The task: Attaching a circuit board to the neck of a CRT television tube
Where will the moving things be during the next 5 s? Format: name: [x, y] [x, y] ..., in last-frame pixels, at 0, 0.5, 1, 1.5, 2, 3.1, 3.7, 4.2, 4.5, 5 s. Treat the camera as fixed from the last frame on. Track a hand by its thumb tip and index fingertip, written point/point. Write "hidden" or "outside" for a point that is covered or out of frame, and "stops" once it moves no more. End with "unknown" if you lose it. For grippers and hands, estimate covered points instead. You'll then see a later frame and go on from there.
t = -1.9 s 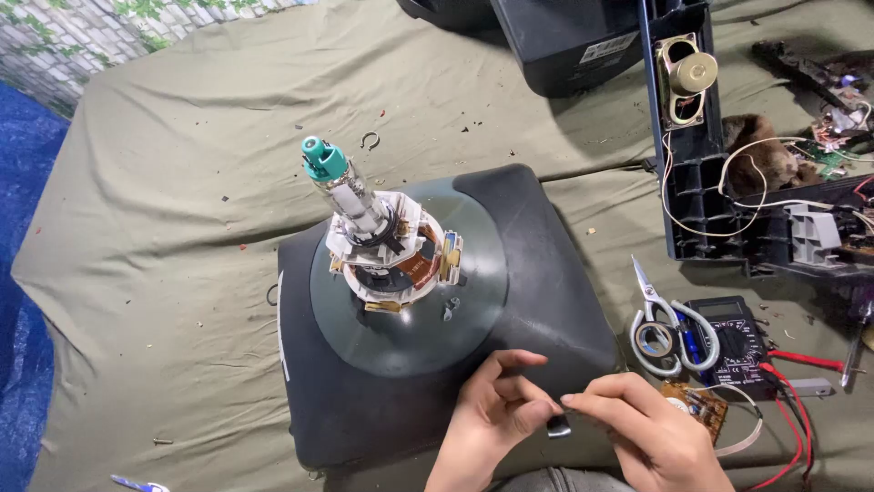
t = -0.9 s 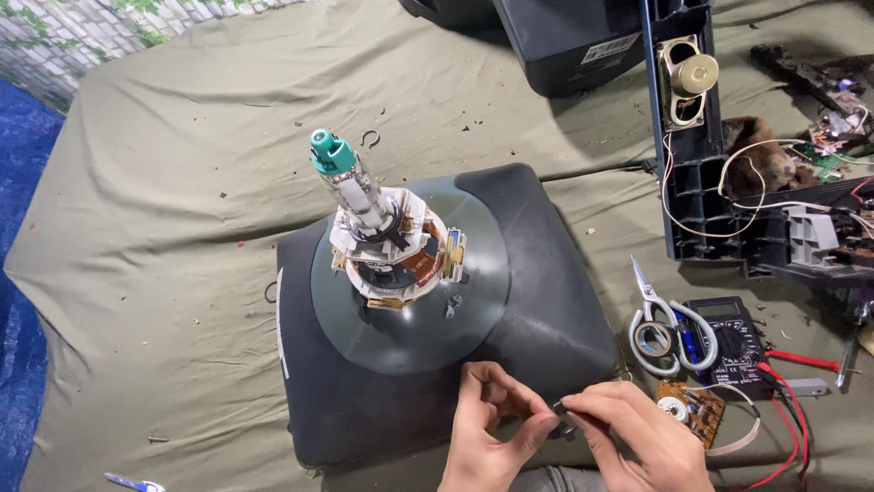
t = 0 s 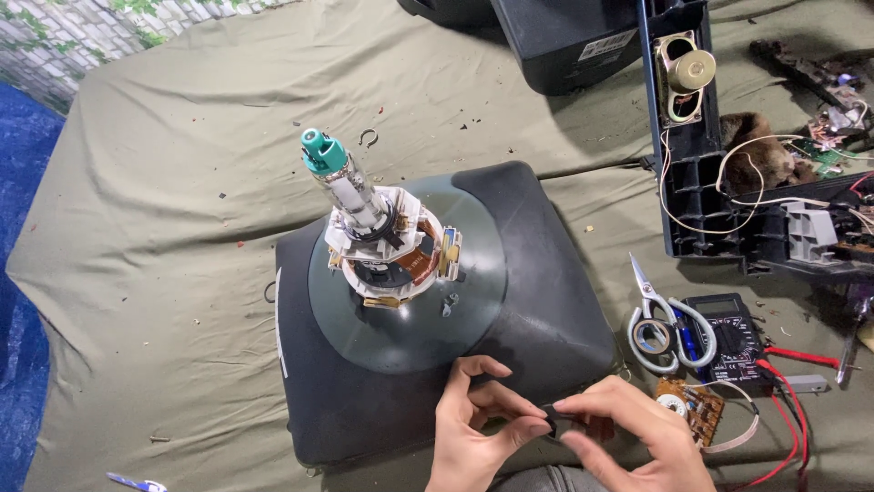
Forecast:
black plastic ring with tabs: [556, 422] [563, 418] [566, 417] [556, 400] [532, 406] [563, 453] [548, 431] [554, 435] [562, 428] [579, 439]
left hand: [547, 425]/[505, 378] [555, 418]/[507, 391] [558, 421]/[506, 393] [545, 403]/[508, 366] [519, 396]/[505, 417] [551, 450]/[531, 361] [543, 429]/[504, 387] [542, 414]/[497, 424] [546, 404]/[533, 411] [523, 410]/[546, 409]
right hand: [566, 437]/[556, 407] [569, 424]/[575, 425] [572, 422]/[578, 424] [569, 408]/[563, 398] [548, 423]/[540, 414] [601, 435]/[559, 412] [563, 426]/[550, 417] [567, 441]/[554, 438] [566, 433]/[561, 436] [589, 424]/[575, 424]

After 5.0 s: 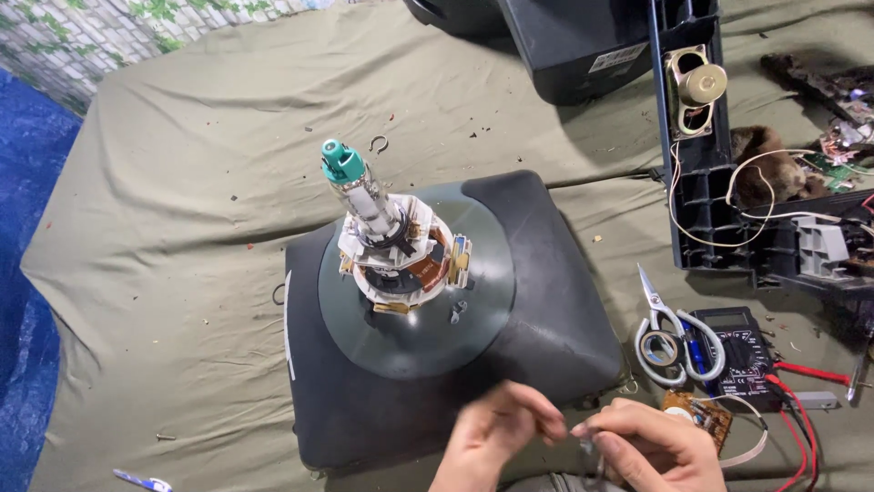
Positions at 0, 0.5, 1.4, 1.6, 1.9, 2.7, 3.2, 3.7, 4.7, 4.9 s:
black plastic ring with tabs: [584, 448] [570, 463] [564, 441] [569, 426] [571, 438] [552, 447] [553, 425] [569, 416] [472, 393] [422, 293]
left hand: [530, 418]/[552, 418] [564, 470]/[572, 484] [557, 447]/[552, 445] [561, 426]/[548, 429] [552, 455]/[541, 406] [534, 450]/[533, 462] [536, 426]/[536, 427] [526, 429]/[534, 409] [418, 422]/[418, 389] [366, 316]/[334, 273]
right hand: [595, 434]/[581, 434] [593, 459]/[586, 463] [585, 437]/[581, 439] [587, 435]/[581, 433] [591, 424]/[590, 430] [567, 433]/[566, 447] [571, 433]/[566, 429] [575, 413]/[596, 423] [509, 418]/[504, 351] [456, 327]/[457, 239]

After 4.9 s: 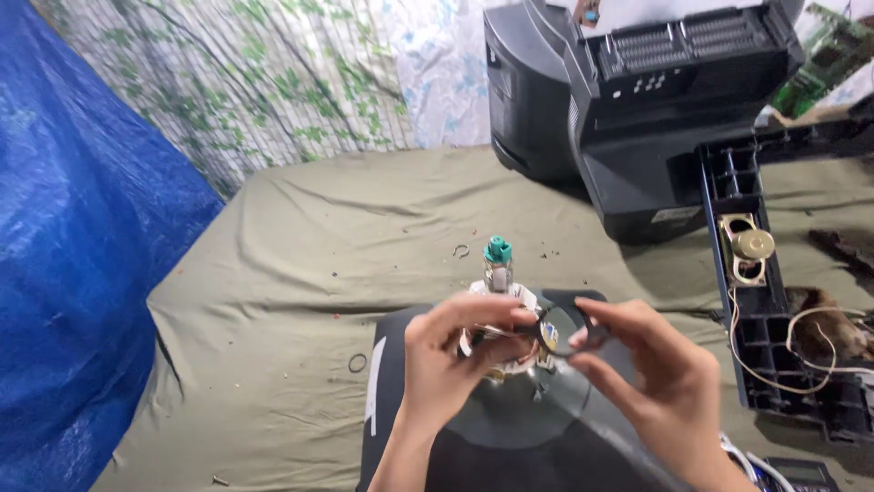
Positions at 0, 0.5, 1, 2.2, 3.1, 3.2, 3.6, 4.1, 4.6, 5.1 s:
black plastic ring with tabs: [561, 331] [492, 244] [494, 282] [493, 296] [500, 295] [500, 295] [501, 292] [498, 296] stops
left hand: [526, 338]/[516, 305] [466, 249]/[446, 231] [463, 274]/[456, 254] [471, 280]/[468, 260] [494, 297]/[486, 263] [500, 301]/[492, 267] [490, 294]/[486, 266] [472, 293]/[472, 268] [481, 299]/[477, 268] [474, 301]/[475, 268]
right hand: [576, 364]/[585, 302] [507, 269]/[506, 222] [504, 303]/[508, 275] [517, 301]/[509, 288] [524, 283]/[509, 278] [522, 280]/[508, 279] [524, 282]/[511, 276] [520, 289]/[518, 288] [511, 302]/[513, 291] [505, 318]/[502, 304]

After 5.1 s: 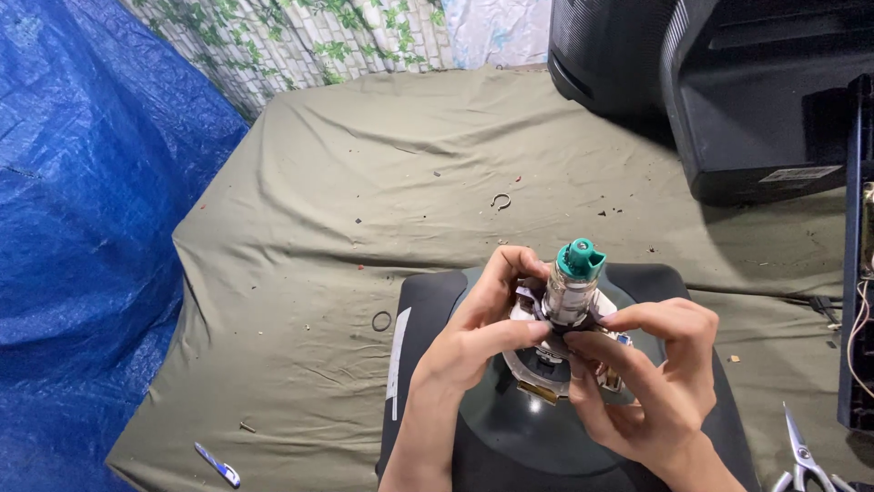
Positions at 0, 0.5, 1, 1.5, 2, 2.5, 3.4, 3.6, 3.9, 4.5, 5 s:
black plastic ring with tabs: [563, 321] [560, 320] [557, 321] [562, 316] [575, 321] [584, 316] [569, 317] [573, 318] [577, 313] [583, 313] [572, 318]
left hand: [536, 328]/[539, 274] [533, 321]/[543, 274] [535, 333]/[530, 277] [532, 302]/[535, 257] [554, 313]/[557, 237] [583, 327]/[568, 233] [541, 279]/[549, 257] [564, 338]/[572, 266] [584, 330]/[569, 256] [585, 331]/[584, 256] [541, 305]/[558, 258]
right hand: [580, 354]/[577, 335] [574, 339]/[571, 338] [567, 345]/[568, 340] [618, 332]/[625, 327] [616, 329]/[626, 314] [628, 327]/[636, 294] [628, 342]/[645, 294] [634, 321]/[643, 262] [634, 320]/[626, 253] [621, 331]/[624, 288] [613, 339]/[626, 281]

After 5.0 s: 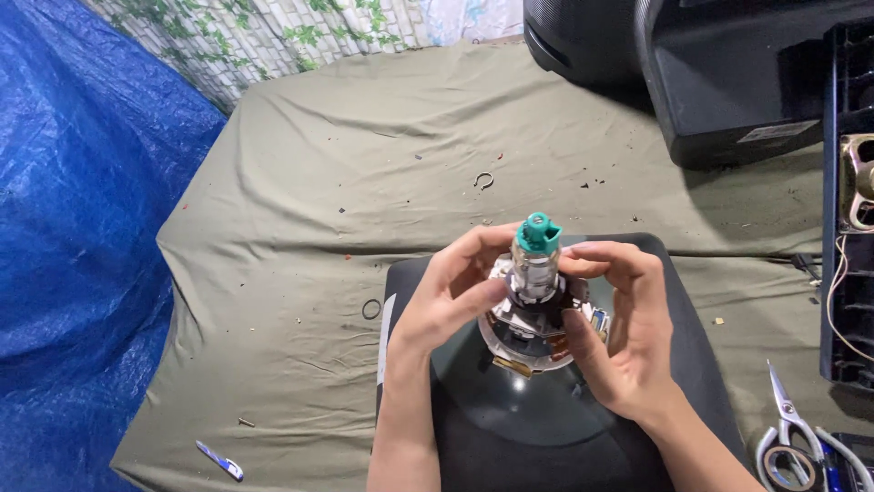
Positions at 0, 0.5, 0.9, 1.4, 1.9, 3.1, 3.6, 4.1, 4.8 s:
left hand: [503, 286]/[521, 237] [533, 330]/[538, 236] [491, 309]/[501, 212] [517, 316]/[503, 216] [512, 308]/[506, 240] [503, 298]/[497, 246] [504, 303]/[510, 234] [510, 302]/[507, 250] [553, 467]/[548, 452]
right hand: [575, 315]/[587, 255] [534, 336]/[585, 271] [504, 324]/[583, 269] [560, 324]/[575, 267] [569, 319]/[575, 268] [568, 322]/[586, 264] [565, 320]/[553, 270] [568, 330]/[559, 282] outside/[793, 467]

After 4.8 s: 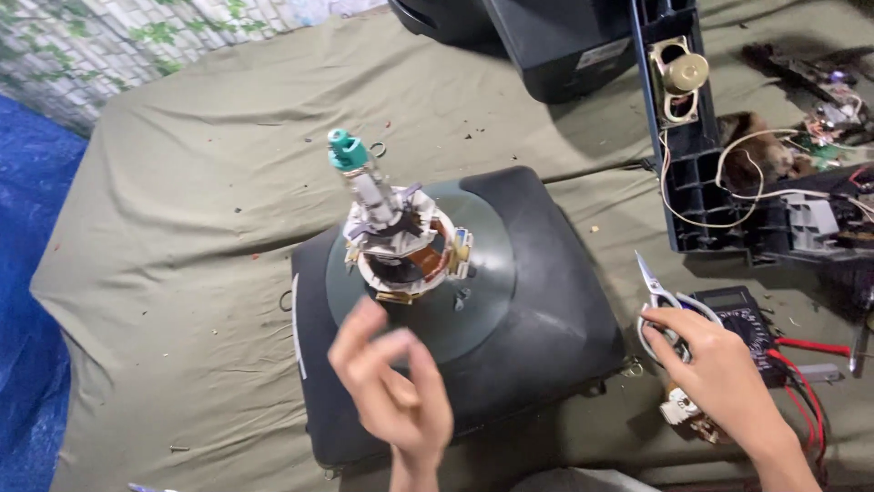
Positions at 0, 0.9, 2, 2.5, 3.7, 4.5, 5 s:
roll of black electrical tape: [661, 336] [661, 336] [644, 394] [589, 386] [604, 401] [591, 401] [595, 407]
left hand: [409, 351]/[406, 341] [505, 348]/[537, 354] [660, 450]/[623, 357] [609, 405]/[567, 349] [592, 394]/[576, 397] [577, 422]/[560, 353] [602, 426]/[583, 367]
right hand: [649, 335]/[644, 319] [764, 366]/[755, 350] [661, 377]/[642, 359] [634, 383]/[624, 350] [592, 435]/[600, 423] [607, 421]/[600, 418] [622, 435]/[593, 418]

